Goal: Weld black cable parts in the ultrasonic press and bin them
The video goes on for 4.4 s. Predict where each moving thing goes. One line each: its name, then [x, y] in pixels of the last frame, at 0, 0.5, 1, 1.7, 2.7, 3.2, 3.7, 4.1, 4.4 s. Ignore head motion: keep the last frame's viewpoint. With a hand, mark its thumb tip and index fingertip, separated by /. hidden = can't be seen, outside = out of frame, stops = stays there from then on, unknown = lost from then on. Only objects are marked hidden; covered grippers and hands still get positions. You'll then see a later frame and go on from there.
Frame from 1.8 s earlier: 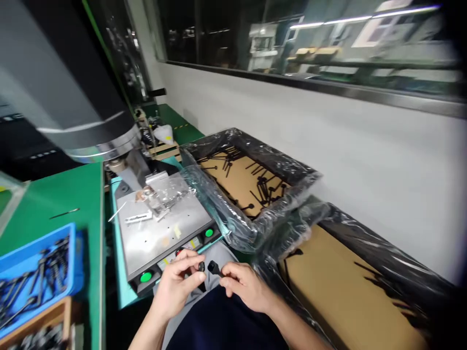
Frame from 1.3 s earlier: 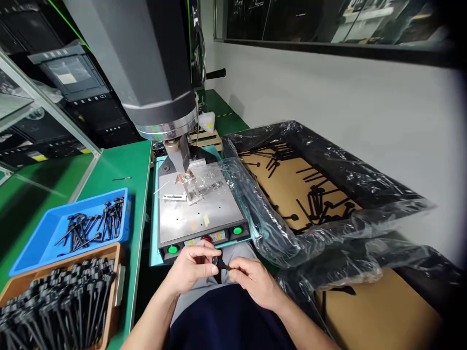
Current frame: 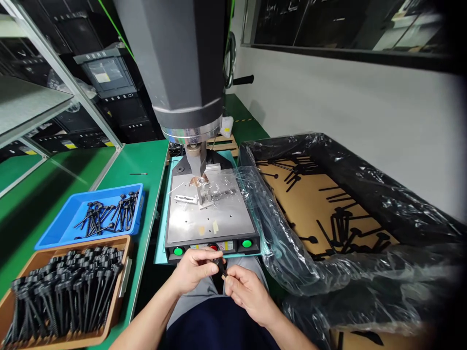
black cable tie with round head: [222, 269] [228, 270] [232, 280] [198, 234] [203, 196] stops
clear plastic film: [212, 191] [212, 191] [212, 191] [205, 201] [204, 196] [204, 195] [206, 192] [207, 192] [210, 190]
left hand: [219, 268]/[224, 254] [220, 262]/[224, 247] [188, 217]/[180, 211] [180, 213]/[179, 211] [182, 206]/[181, 206] [177, 205]/[176, 207] [181, 200]/[178, 202] [180, 200]/[180, 203] [172, 212]/[174, 213]
right hand: [226, 274]/[230, 286] [223, 254]/[218, 257] [224, 257]/[219, 256] [195, 217]/[193, 214] [198, 181]/[199, 174] [214, 186]/[213, 183] [217, 184]/[216, 181] [220, 203]/[216, 200] [239, 220]/[236, 215]

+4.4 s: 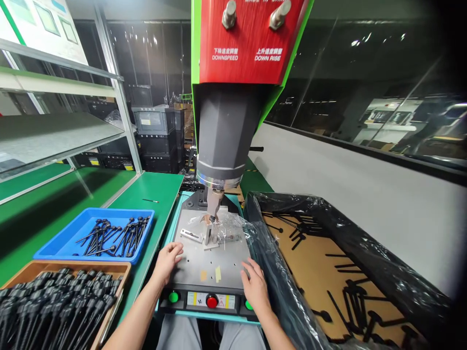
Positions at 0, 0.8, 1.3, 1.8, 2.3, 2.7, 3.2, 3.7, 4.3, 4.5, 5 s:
black cable tie with round head: [209, 232] [209, 232] [209, 232] [209, 232] [209, 232] [210, 232] [210, 229] [211, 258] [207, 291] [206, 294] [196, 296]
left hand: [182, 244]/[182, 246] [170, 293]/[164, 277] [170, 286]/[164, 274] unknown
right hand: [244, 271]/[241, 265] [254, 303]/[256, 285] [253, 302]/[256, 285] [253, 304]/[256, 285] [236, 288]/[234, 285] [209, 245]/[211, 232] [212, 218]/[211, 215] [216, 242]/[215, 241] [211, 294]/[216, 284] [208, 296]/[212, 287] [198, 314]/[191, 315]

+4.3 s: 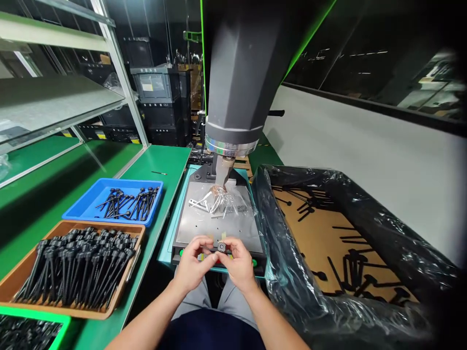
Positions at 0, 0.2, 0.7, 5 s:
left hand: [215, 254]/[213, 244] [221, 258]/[218, 247] [197, 243]/[196, 235] [215, 257]/[215, 248]
right hand: [217, 252]/[222, 244] [215, 254]/[219, 247] [205, 266]/[200, 267] [291, 281]/[281, 274]

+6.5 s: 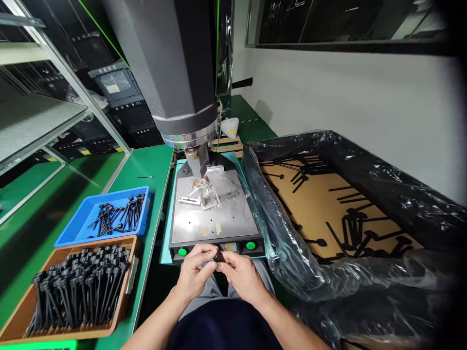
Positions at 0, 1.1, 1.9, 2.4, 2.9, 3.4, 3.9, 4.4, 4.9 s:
clear plastic film: [212, 192] [204, 197] [203, 194] [203, 195] [204, 193] stops
black cable tie with round head: [220, 258] [222, 216] [203, 198] stops
left hand: [214, 264]/[219, 253] [182, 210]/[182, 212] [177, 194]/[178, 197] [177, 195]/[177, 198] [178, 192]/[178, 196] [183, 193]/[181, 197] [181, 191]/[180, 196] [184, 194]/[184, 198] [184, 198]/[184, 199]
right hand: [216, 263]/[215, 266] [211, 199]/[214, 191] [199, 185]/[200, 179] [200, 184]/[200, 179] unknown

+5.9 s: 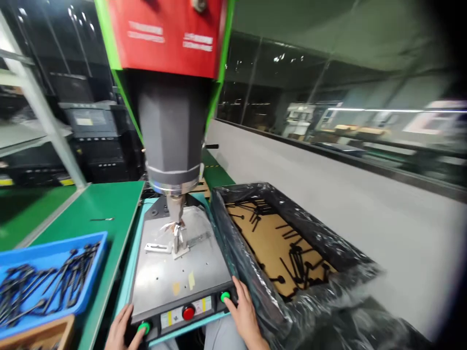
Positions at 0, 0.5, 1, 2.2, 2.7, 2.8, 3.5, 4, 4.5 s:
black cable tie with round head: [176, 241] [176, 241] [176, 241] [178, 242] [177, 239] [177, 240] [182, 302] [175, 311] outside
right hand: [231, 297]/[233, 278] [232, 301]/[235, 276] [231, 298]/[235, 277] [181, 241]/[182, 229] [178, 225]/[177, 222] [180, 226]/[179, 223] [184, 307]/[186, 292] [173, 322]/[178, 296] [165, 336]/[169, 317]

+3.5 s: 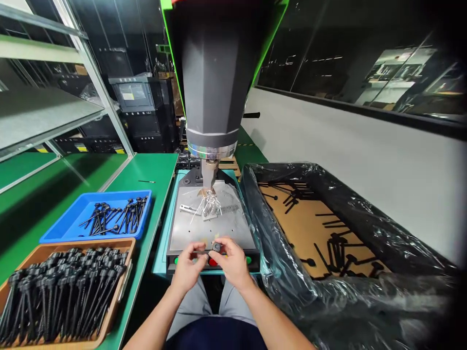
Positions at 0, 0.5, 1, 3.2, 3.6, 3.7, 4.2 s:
black cable tie with round head: [209, 250] [204, 254] [71, 309] hidden hidden hidden hidden
small black cap: hidden hidden hidden [162, 276] [218, 292] [219, 292] [219, 263]
left hand: [206, 251]/[204, 245] [205, 263]/[203, 268] [65, 310]/[74, 301] [172, 276]/[175, 270] [220, 297]/[223, 289] [220, 297]/[223, 289] [218, 266]/[217, 259]
right hand: [212, 251]/[214, 241] [203, 258]/[207, 242] [197, 265]/[199, 256] unknown

